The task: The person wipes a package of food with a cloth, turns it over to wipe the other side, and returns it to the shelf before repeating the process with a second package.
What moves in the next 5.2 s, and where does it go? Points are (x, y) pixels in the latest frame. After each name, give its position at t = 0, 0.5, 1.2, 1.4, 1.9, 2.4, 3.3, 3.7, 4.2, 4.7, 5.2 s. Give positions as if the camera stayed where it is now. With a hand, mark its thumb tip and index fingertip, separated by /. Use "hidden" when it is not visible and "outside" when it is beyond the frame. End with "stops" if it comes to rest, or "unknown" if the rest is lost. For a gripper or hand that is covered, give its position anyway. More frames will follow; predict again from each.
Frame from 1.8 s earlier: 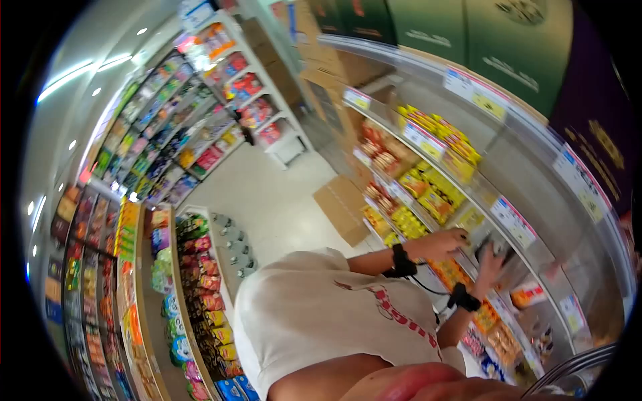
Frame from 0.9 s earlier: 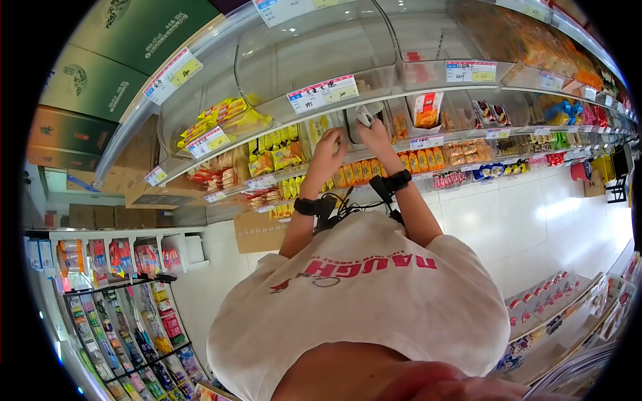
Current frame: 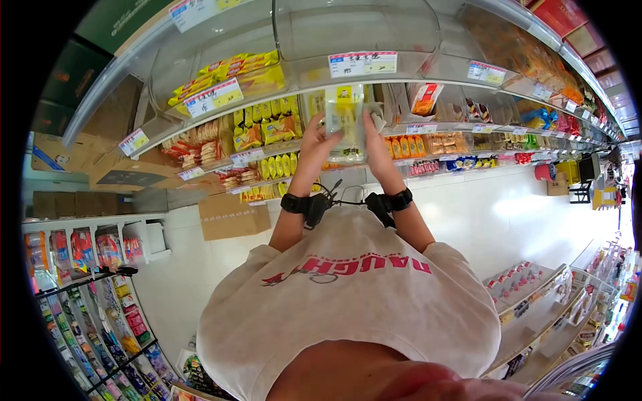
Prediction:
grey cloth: (376, 117) (363, 160) (427, 174) (443, 176) (434, 178) (437, 175) (456, 171) (446, 160) (413, 168) (341, 179) (288, 185)
clear food package with yellow label: (345, 120) (336, 151) (422, 148) (435, 155) (442, 157) (427, 157) (440, 155) (418, 161) (364, 170) (318, 161) (236, 179)
left hand: (338, 129)/(337, 119) (338, 166)/(337, 152) (408, 170)/(411, 137) (427, 177)/(431, 147) (414, 165)/(432, 155) (426, 172)/(425, 163) (453, 179)/(441, 161) (419, 172)/(421, 176) (356, 160)/(362, 162) (314, 171)/(315, 167) (235, 187)/(238, 180)
right hand: (369, 113)/(359, 111) (346, 161)/(350, 154) (418, 183)/(422, 171) (431, 188)/(436, 176) (424, 203)/(427, 179) (438, 175)/(438, 165) (447, 188)/(448, 183) (430, 183)/(428, 173) (414, 164)/(413, 162) (341, 175)/(341, 157) (278, 192)/(283, 171)

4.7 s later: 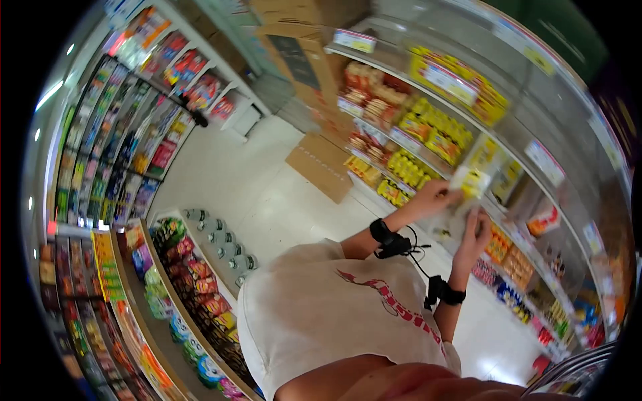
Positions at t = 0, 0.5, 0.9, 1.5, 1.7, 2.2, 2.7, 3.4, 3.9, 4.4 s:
grey cloth: (463, 219) (428, 187) (470, 183) (509, 190) (499, 173) (506, 183) (516, 185) (511, 186) (520, 201) (516, 211)
clear food package with yellow label: (464, 192) (405, 144) (437, 177) (485, 182) (488, 178) (495, 168) stops
clear food package with yellow label: (508, 180) (508, 180) (508, 180) (508, 180) (508, 180) hidden hidden hidden (506, 178) (501, 195)
left hand: (459, 195)/(458, 194) (407, 148)/(407, 147) (434, 180)/(430, 178) (484, 173)/(483, 171) (480, 154)/(480, 151) (498, 174)/(493, 166) (526, 185)/(514, 187) (517, 176)/(514, 183) (518, 170)/(516, 171) (522, 178)/(517, 183)
right hand: (468, 216)/(476, 205) (420, 183)/(431, 175) (460, 191)/(471, 171) (503, 194)/(515, 182) (487, 189)/(498, 171) (506, 189)/(511, 181) (518, 181)/(510, 182) (508, 185)/(504, 189) (526, 202)/(523, 199) (518, 206)/(515, 204)

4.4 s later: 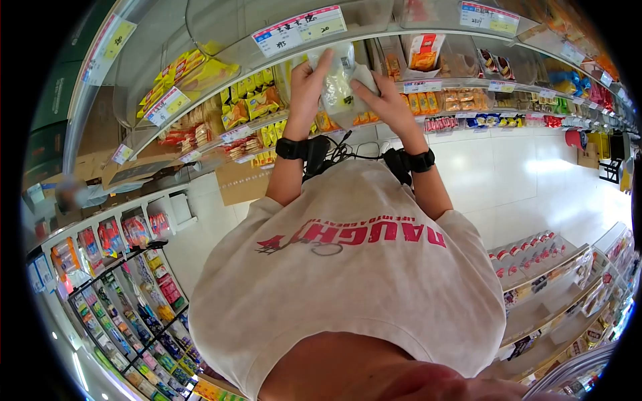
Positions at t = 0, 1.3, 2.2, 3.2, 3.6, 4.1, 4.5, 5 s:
grey cloth: (363, 85) (362, 64) (372, 90) (426, 71) (385, 86) (350, 80) (356, 100) (361, 70)
clear food package with yellow label: (338, 85) (377, 84) (343, 74) (376, 99) (356, 77) (335, 63) (330, 75) (332, 105)
left hand: (329, 54)/(335, 61) (338, 58)/(355, 62) (338, 68)/(344, 66) (371, 116)/(371, 110) (362, 85)/(356, 73) (339, 69)/(353, 75) (326, 75)/(334, 71) (330, 114)/(337, 109)
right hand: (357, 81)/(358, 78) (343, 99)/(344, 69) (360, 88)/(362, 84) (421, 61)/(418, 53) (369, 90)/(370, 82) (343, 110)/(351, 85) (343, 100)/(347, 93) (347, 71)/(346, 62)

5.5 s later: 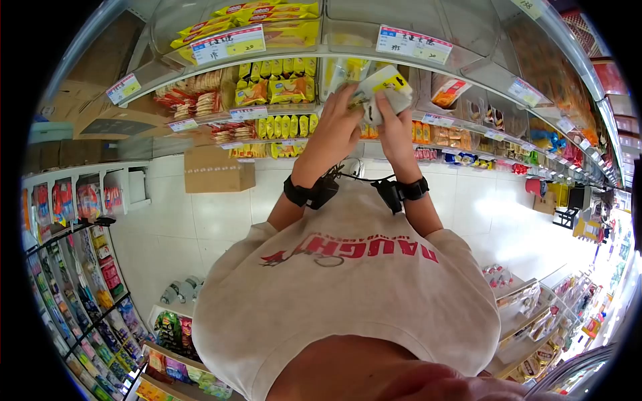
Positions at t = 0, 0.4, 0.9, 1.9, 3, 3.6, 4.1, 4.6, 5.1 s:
grey cloth: (385, 107) (412, 94) (367, 104) (346, 100) (413, 91) (399, 66) (407, 69) (432, 99) (359, 140)
clear food package with yellow label: (381, 90) (359, 110) (338, 96) (348, 70) stops
clear food package with yellow label: (383, 77) (383, 77) (383, 77) (383, 77) (383, 77) hidden hidden (383, 86) (334, 111)
left hand: (355, 124)/(360, 106) (350, 136)/(346, 113) (320, 115)/(329, 116) (347, 75)/(335, 71) (376, 90)/(377, 88) (390, 61)/(395, 70) (394, 62)/(394, 63) (385, 74)/(386, 73) (333, 117)/(336, 113)
right hand: (382, 94)/(377, 87) (407, 91)/(409, 85) (356, 96)/(357, 93) (337, 115)/(340, 93) (412, 97)/(410, 88) (396, 62)/(390, 68) (406, 64)/(396, 62) (435, 101)/(429, 97) (351, 132)/(351, 121)

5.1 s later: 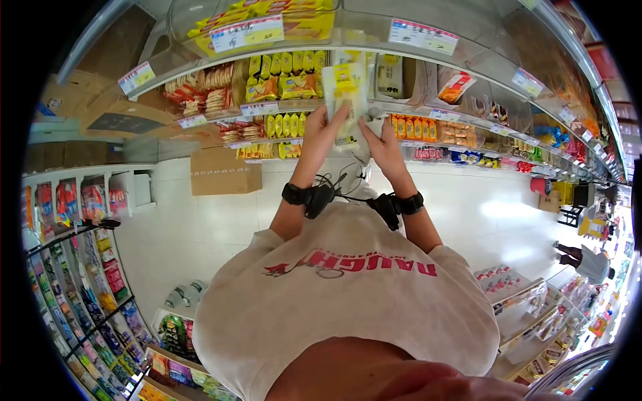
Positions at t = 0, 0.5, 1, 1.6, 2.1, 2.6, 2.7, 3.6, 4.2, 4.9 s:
grey cloth: (371, 130) (396, 118) (419, 140) (457, 146) (475, 158) (481, 160) (472, 157) (465, 158) (440, 156) (355, 103)
clear food package with yellow label: (346, 103) (356, 135) (397, 105) (434, 136) (445, 131) (458, 143) (459, 136) (438, 144) (395, 123) (352, 72)
left hand: (346, 108)/(348, 105) (356, 153)/(355, 139) (407, 120)/(410, 116) (448, 135)/(443, 128) (444, 142)/(437, 145) (456, 150)/(450, 140) (445, 145)/(441, 115) (444, 143)/(443, 142) (394, 129)/(397, 136) (343, 103)/(346, 94)
right hand: (363, 123)/(362, 113) (391, 107)/(383, 107) (408, 154)/(413, 137) (448, 150)/(443, 139) (478, 149)/(470, 140) (472, 154)/(468, 150) (459, 155)/(463, 150) (451, 157)/(450, 154) (430, 144)/(430, 136) (359, 136)/(366, 93)

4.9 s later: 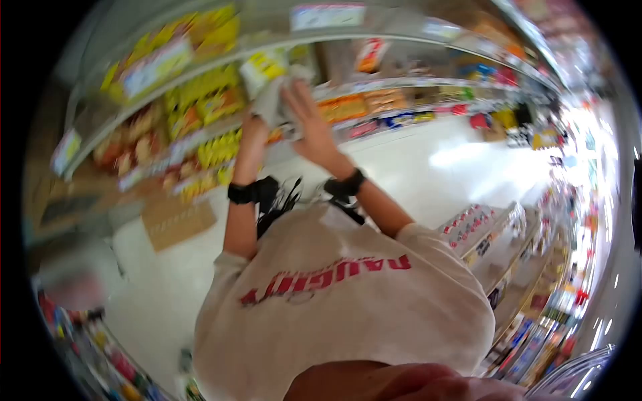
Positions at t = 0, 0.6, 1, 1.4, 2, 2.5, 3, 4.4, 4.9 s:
grey cloth: (278, 102) (309, 99) (331, 79) (309, 56) (317, 52) (327, 59) (340, 64) (373, 123) (426, 120)
clear food package with yellow label: (304, 60) (304, 60) (304, 60) (305, 58) (307, 55) (308, 52) (301, 82) (351, 121) (413, 112)
left hand: (266, 108)/(267, 98) (294, 113)/(289, 99) (301, 106)/(286, 94) (314, 75)/(310, 74) (311, 55)/(310, 56) (290, 49)/(300, 48) (281, 65)/(302, 63) (343, 105)/(339, 98) (407, 106)/(400, 100)
right hand: (292, 133)/(286, 89) (306, 100)/(309, 93) (328, 82)/(327, 81) (302, 54)/(302, 57) (314, 48)/(308, 55) (326, 62)/(323, 55) (325, 86)/(327, 78) (392, 94)/(373, 88) (428, 107)/(421, 98)

